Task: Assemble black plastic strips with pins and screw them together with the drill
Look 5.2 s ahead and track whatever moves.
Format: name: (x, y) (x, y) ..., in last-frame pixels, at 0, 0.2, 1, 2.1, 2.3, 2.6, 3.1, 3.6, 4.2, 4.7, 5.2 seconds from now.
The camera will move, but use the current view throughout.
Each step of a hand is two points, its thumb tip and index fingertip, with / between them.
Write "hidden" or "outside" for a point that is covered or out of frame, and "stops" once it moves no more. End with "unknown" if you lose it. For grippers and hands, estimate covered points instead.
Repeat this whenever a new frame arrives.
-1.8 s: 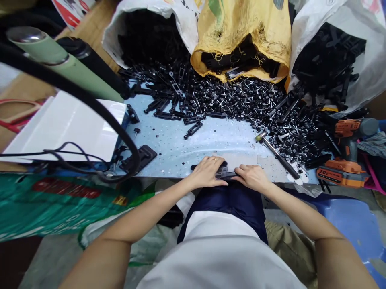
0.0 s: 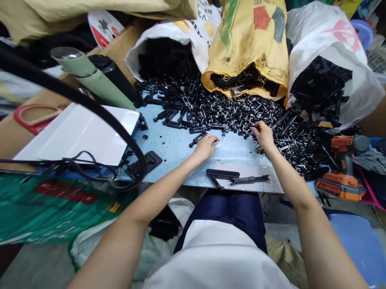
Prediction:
black plastic channel strip: (223, 173) (223, 173) (223, 173) (234, 215) (232, 215) (225, 165) (220, 141) stops
black forked plastic strip: (250, 179) (250, 179) (249, 178) (251, 226) (252, 223) (236, 164) hidden hidden hidden hidden hidden
black plastic channel strip: hidden hidden hidden hidden hidden hidden hidden (234, 168) (237, 164) (240, 164) (242, 165)
short black plastic link: (197, 140) (197, 140) (197, 140) (197, 140) (197, 140) (197, 140) (198, 131) (202, 141) (226, 163) (229, 163) (233, 164)
left hand: (215, 143)/(217, 143) (203, 163)/(207, 164) (208, 169)/(212, 168) (227, 199)/(226, 198) (216, 218)/(236, 208) (235, 177)/(236, 157) (204, 134)/(202, 128) (203, 145)/(202, 139) (225, 166)/(228, 158) (226, 168)/(230, 159) (230, 169)/(234, 160)
right hand: (252, 128)/(253, 128) (244, 152)/(245, 154) (236, 175)/(234, 174) (254, 212)/(252, 206) (253, 207)/(233, 192) (240, 129)/(242, 123) unknown

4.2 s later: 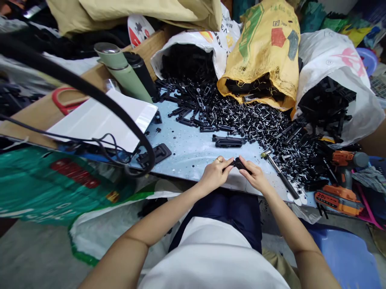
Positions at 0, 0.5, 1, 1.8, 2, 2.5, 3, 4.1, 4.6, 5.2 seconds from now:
black plastic channel strip: (242, 166) (246, 166) (248, 167) (235, 159) (235, 171) (226, 170) (225, 172) (223, 173) (234, 172) (234, 172)
short black plastic link: (233, 163) (236, 163) (240, 164) (230, 157) hidden hidden hidden hidden (224, 178) (224, 178)
black forked plastic strip: hidden hidden hidden hidden hidden (258, 162) (244, 185) (244, 180) (249, 183) (254, 184)
left hand: (231, 166)/(235, 159) (233, 167)/(237, 160) (238, 169)/(241, 161) (228, 160)/(231, 152) (228, 171)/(236, 163) (232, 174)/(235, 168) (239, 196)/(238, 173) (240, 184)/(235, 174) (243, 145)/(243, 142) (231, 145)/(225, 154)
right hand: (240, 170)/(236, 156) (243, 171)/(239, 156) (244, 172)/(241, 156) (236, 162)/(233, 151) (274, 132)/(276, 130) (259, 167)/(257, 160) (244, 188)/(246, 183) (243, 182)/(244, 180) (249, 186)/(251, 182) (252, 143)/(250, 140)

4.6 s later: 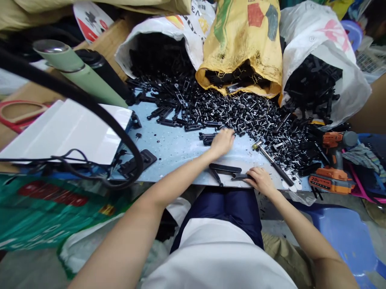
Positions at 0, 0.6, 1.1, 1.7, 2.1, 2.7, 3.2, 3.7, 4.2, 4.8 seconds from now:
black plastic channel strip: (225, 169) (225, 169) (225, 169) (225, 169) (226, 167) (227, 170) (231, 173) (241, 204) (219, 140) (216, 145)
black forked plastic strip: (242, 177) (248, 178) (248, 178) (248, 178) (248, 178) (251, 173) (244, 176) (249, 204) hidden hidden
black plastic channel strip: hidden hidden hidden hidden hidden hidden hidden hidden (234, 88) (240, 101)
left hand: (232, 140)/(233, 136) (218, 141)/(214, 151) (215, 162)/(209, 170) (214, 159)/(209, 156) (214, 162)/(212, 159) (239, 178)/(237, 166) (235, 177)/(226, 172) (226, 215)/(243, 187) (227, 148)/(225, 135) (194, 103)/(192, 105)
right hand: (243, 180)/(245, 176) (243, 135)/(240, 133) (247, 155)/(247, 156) (245, 162)/(246, 164) (245, 169)/(248, 172) (238, 181)/(238, 167) (246, 180)/(254, 175) (234, 175)/(225, 165) (236, 87)/(235, 88) (248, 110)/(244, 107)

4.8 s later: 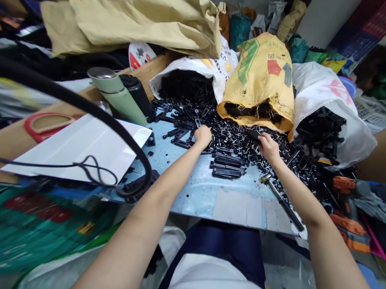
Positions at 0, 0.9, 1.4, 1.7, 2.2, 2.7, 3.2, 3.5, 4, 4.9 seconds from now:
black plastic channel strip: (255, 136) (246, 206) (245, 213) (253, 215) (240, 202) (242, 207) (237, 210) (237, 210) (234, 211) (227, 209)
short black plastic link: hidden (223, 198) (236, 201) (241, 204) (236, 197) (231, 222) (227, 218) stops
black forked plastic strip: hidden hidden hidden hidden hidden (283, 189) (273, 197) (273, 203) (273, 227) (262, 226)
left hand: (209, 129)/(206, 130) (220, 200)/(226, 190) (235, 203)/(239, 193) (236, 207)/(241, 197) (230, 200)/(234, 187) (232, 204)/(242, 200) (245, 181)/(244, 170) (248, 189)/(249, 183) (252, 208)/(258, 198) (243, 219)/(243, 208)
right hand: (259, 143)/(256, 139) (243, 211)/(232, 209) (248, 194)/(238, 184) (245, 204)/(236, 190) (237, 200)/(232, 184) (285, 183)/(280, 182) (285, 183)/(287, 187) (264, 196)/(274, 184) (251, 223)/(254, 211) (251, 217)/(253, 212)

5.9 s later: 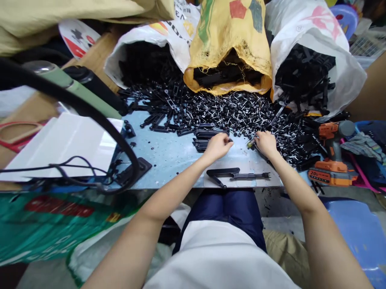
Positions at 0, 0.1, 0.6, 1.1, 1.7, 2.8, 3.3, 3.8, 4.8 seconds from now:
black forked plastic strip: (250, 176) (250, 176) (250, 176) (250, 176) (250, 176) (239, 174) (242, 174) (240, 172) (225, 168)
left hand: (231, 144)/(228, 145) (219, 152)/(214, 156) (207, 170)/(203, 174) (210, 181)/(205, 181) (210, 174)/(204, 178) (212, 171)/(210, 164) (235, 181)/(231, 170) (236, 182)/(232, 169) (225, 176)/(226, 165)
right hand: (256, 136)/(256, 136) (253, 135)/(254, 134) (249, 134)/(253, 130) (199, 129)/(196, 117) (245, 118)/(242, 113) (240, 169)/(235, 168) (244, 179)/(237, 172) (243, 179)/(237, 172) (229, 121)/(228, 118)

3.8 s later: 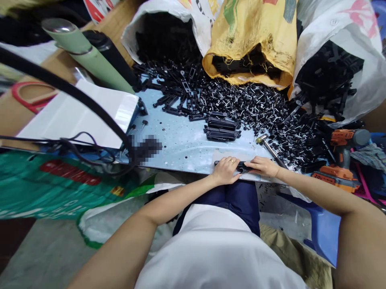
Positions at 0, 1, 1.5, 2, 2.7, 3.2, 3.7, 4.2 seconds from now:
black plastic channel strip: (233, 165) (225, 161) (219, 147) stops
black forked plastic strip: (247, 167) (234, 161) hidden hidden hidden hidden hidden hidden
black plastic channel strip: hidden hidden hidden hidden (244, 69) (250, 87) (254, 137) (254, 165)
short black plastic link: hidden hidden hidden hidden hidden hidden (185, 93) (225, 157)
yellow woven sack: (252, 42) (252, 42) (256, 18) (253, 21) (249, 25) stops
left hand: (241, 176)/(238, 164) (231, 169)/(234, 159) (216, 126)/(214, 118) (214, 109)/(211, 105) (180, 91)/(177, 89) (177, 90)/(179, 89) (186, 102)/(184, 99) (226, 161)/(228, 154)
right hand: (249, 174)/(243, 167) (244, 116)/(243, 113) (274, 33)/(272, 50) unknown

